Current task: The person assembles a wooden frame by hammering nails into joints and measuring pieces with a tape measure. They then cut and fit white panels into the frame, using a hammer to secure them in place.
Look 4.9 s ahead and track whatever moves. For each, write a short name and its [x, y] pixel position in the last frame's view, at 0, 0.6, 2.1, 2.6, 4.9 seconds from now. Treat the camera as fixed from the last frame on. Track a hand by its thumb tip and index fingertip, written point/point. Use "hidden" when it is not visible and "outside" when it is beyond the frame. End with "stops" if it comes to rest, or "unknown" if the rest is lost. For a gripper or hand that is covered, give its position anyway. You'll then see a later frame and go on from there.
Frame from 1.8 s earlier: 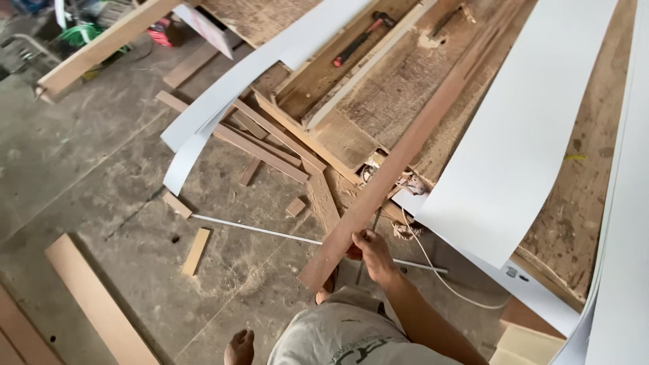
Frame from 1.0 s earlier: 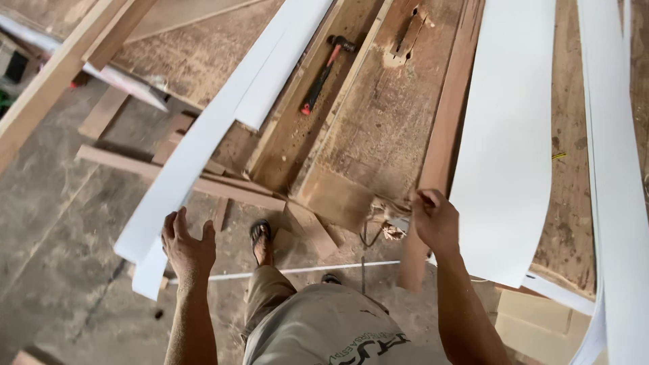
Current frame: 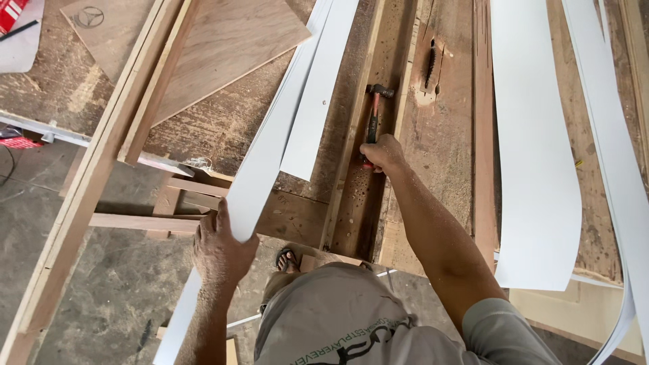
red and black hammer: [373, 124] [434, 156] [519, 255] [496, 211] [366, 143]
T-shaped wooden saw fence: [378, 112] [378, 112] [441, 135] [505, 247] hidden
long narrow white strip: [260, 167] [252, 151] [265, 131] stops
left hand: [252, 236]/[223, 202] [253, 229]/[217, 204] [344, 253]/[360, 228] [372, 253]/[363, 233] unknown
right hand: [361, 156]/[371, 159] [414, 201]/[418, 192] [501, 271]/[499, 281] [487, 234]/[485, 236] [381, 159]/[368, 172]

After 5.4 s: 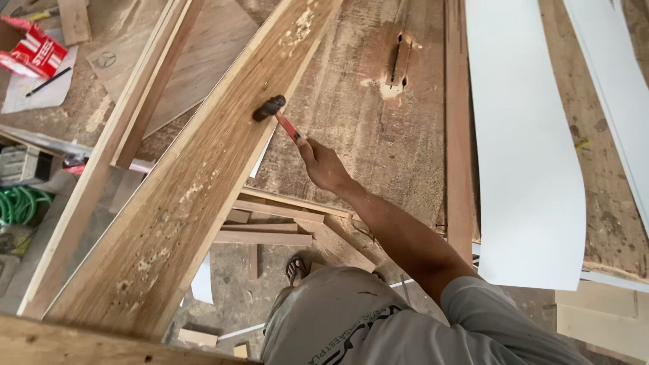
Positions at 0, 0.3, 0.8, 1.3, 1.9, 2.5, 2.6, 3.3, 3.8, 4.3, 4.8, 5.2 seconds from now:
red and black hammer: [294, 135] [352, 156] [493, 183] [604, 244] [614, 237] hidden hidden hidden hidden hidden hidden hidden
yellow tape measure: hidden hidden hidden hidden hidden [562, 174] [562, 174] [555, 171] [519, 207] [443, 294] [469, 234] [516, 124]
T-shaped wooden saw fence: hidden [225, 154] [345, 146] [380, 138] [393, 145] [393, 145] [393, 145] [387, 144] [358, 159] [348, 160] [348, 160] [355, 126]
wide white panel: [524, 142] [524, 142] [524, 142] [524, 142] [578, 195] outside outside outside stops
right hand: [300, 143]/[302, 162] [354, 169]/[354, 184] [489, 208]/[494, 202] [593, 267]/[596, 264] [568, 228]/[591, 241] outside outside [545, 186]/[567, 167] [509, 212]/[517, 209] [432, 310]/[441, 285] [467, 260]/[461, 229] [504, 139]/[507, 120]

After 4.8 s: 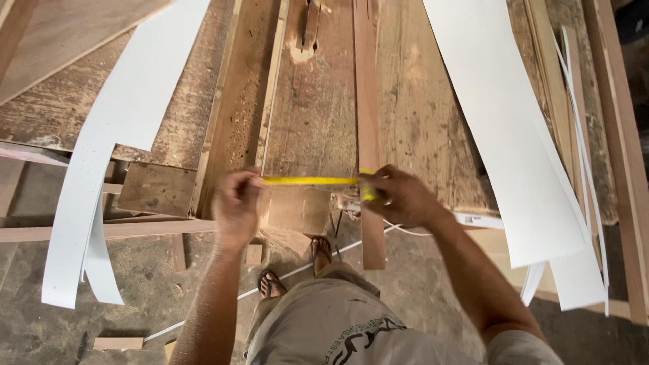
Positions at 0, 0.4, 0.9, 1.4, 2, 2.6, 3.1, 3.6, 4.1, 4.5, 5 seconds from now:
red and black hammer: hidden hidden hidden hidden hidden hidden hidden [523, 214] [440, 159] [284, 141] [249, 128]
yellow tape measure: [369, 187] [413, 85] [392, 49] [389, 47] [387, 44] [398, 91] [411, 150] stops
T-shaped wooden saw fence: [243, 101] [254, 84] [254, 86] [250, 87] [247, 88] [254, 100] [256, 96] [261, 110] [226, 127] [226, 123] [233, 105]
left hand: [267, 183]/[263, 180] [273, 175]/[256, 159] [268, 171]/[257, 155] [267, 170]/[257, 156] [264, 171]/[256, 152] [265, 174]/[250, 154] [260, 176]/[245, 159] [272, 172]/[258, 161] [262, 178]/[243, 158] stops
right hand: [366, 209]/[358, 180] [402, 99]/[404, 81] [385, 55]/[385, 41] [382, 51]/[380, 34] [381, 49]/[380, 34] [394, 98]/[399, 79] [467, 185]/[468, 191] [485, 168]/[494, 180] [429, 163]/[431, 146] [301, 170]/[309, 176] [275, 152]/[264, 136]

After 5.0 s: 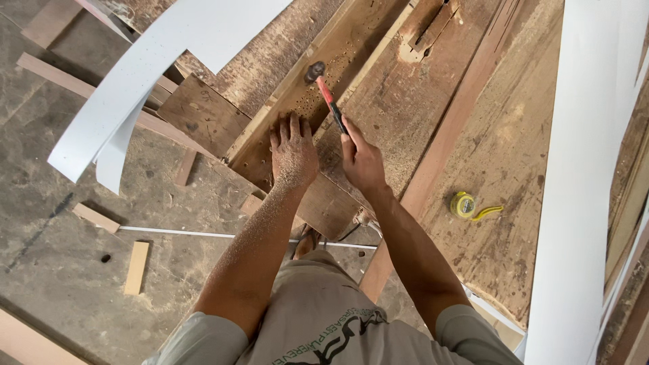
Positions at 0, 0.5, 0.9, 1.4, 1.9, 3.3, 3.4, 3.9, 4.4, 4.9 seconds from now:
long reddish wood strip: [446, 137] [446, 137] [446, 137] [446, 137] [446, 137] [333, 141] [328, 146] [330, 144] [329, 150] [328, 178]
red and black hammer: [333, 104] [384, 42] [394, 14] [362, 40] [335, 62] stops
left hand: [310, 151]/[304, 125] [314, 153]/[306, 125] [317, 151]/[306, 125] [320, 152]/[306, 125] [325, 152]/[308, 125] [246, 257]/[236, 264] [246, 257]/[236, 265] [248, 256]/[236, 264] [250, 254]/[240, 260] [250, 264]/[236, 273]
right hand: [344, 143]/[342, 120] [386, 81]/[390, 58] [399, 47]/[398, 22] [360, 81]/[366, 56] [397, 254]/[413, 252] [308, 185]/[311, 186] [307, 184]/[312, 186] [307, 182]/[310, 183] [313, 183]/[316, 190] [348, 242]/[341, 241]

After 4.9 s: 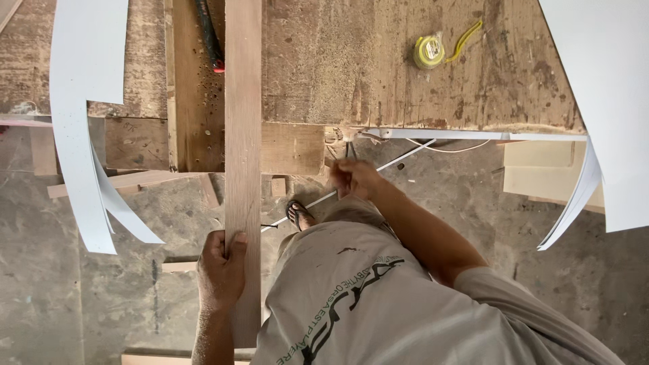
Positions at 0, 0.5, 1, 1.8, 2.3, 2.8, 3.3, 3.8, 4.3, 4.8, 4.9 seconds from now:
long reddish wood strip: [243, 127] [243, 111] [245, 100] [249, 71] [253, 46] [250, 83] [247, 81] [247, 74] [239, 48] [241, 109] [241, 111]
yellow tape measure: [429, 51] [429, 51] [429, 51] [429, 51] [429, 51] [429, 51] [416, 46] stops
left hand: [241, 240]/[236, 253] [242, 241]/[238, 256] [248, 235]/[247, 244] [251, 225]/[251, 236] [259, 178]/[252, 186] [276, 201]/[245, 193] [277, 193]/[248, 184] [277, 197]/[246, 186] [270, 205]/[235, 192] [248, 226]/[268, 236] [243, 227]/[243, 243]
right hand: [339, 168]/[332, 171] [319, 142]/[327, 138] [328, 169]/[328, 172] [336, 176]/[335, 187] [343, 173]/[343, 180] [407, 79]/[438, 56] [401, 62]/[423, 31] [400, 65]/[427, 35] stops

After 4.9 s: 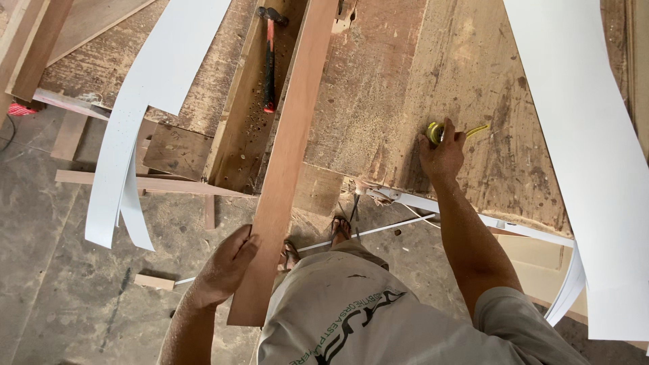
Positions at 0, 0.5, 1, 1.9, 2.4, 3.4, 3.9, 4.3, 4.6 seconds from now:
long reddish wood strip: [291, 142] [288, 153] [291, 159] [282, 153] [286, 152] [296, 113] [301, 118] [315, 108] [320, 130]
yellow tape measure: [436, 132] [434, 132] [435, 132] [435, 131] [435, 133] [233, 152] [253, 130] stops
left hand: [258, 242]/[253, 257] [252, 262]/[256, 257] [253, 275]/[257, 282] [237, 270]/[241, 284] [245, 263]/[248, 274] [255, 243]/[254, 241] [254, 261]/[250, 246] [259, 253]/[251, 245] [337, 281]/[335, 269]
right hand: [422, 141]/[447, 122] [422, 139]/[446, 122] [421, 139]/[446, 121] [421, 140]/[446, 120] [421, 139]/[447, 121] [231, 174]/[219, 143] [415, 237]/[428, 219] [614, 302]/[608, 312] [637, 278]/[636, 287]

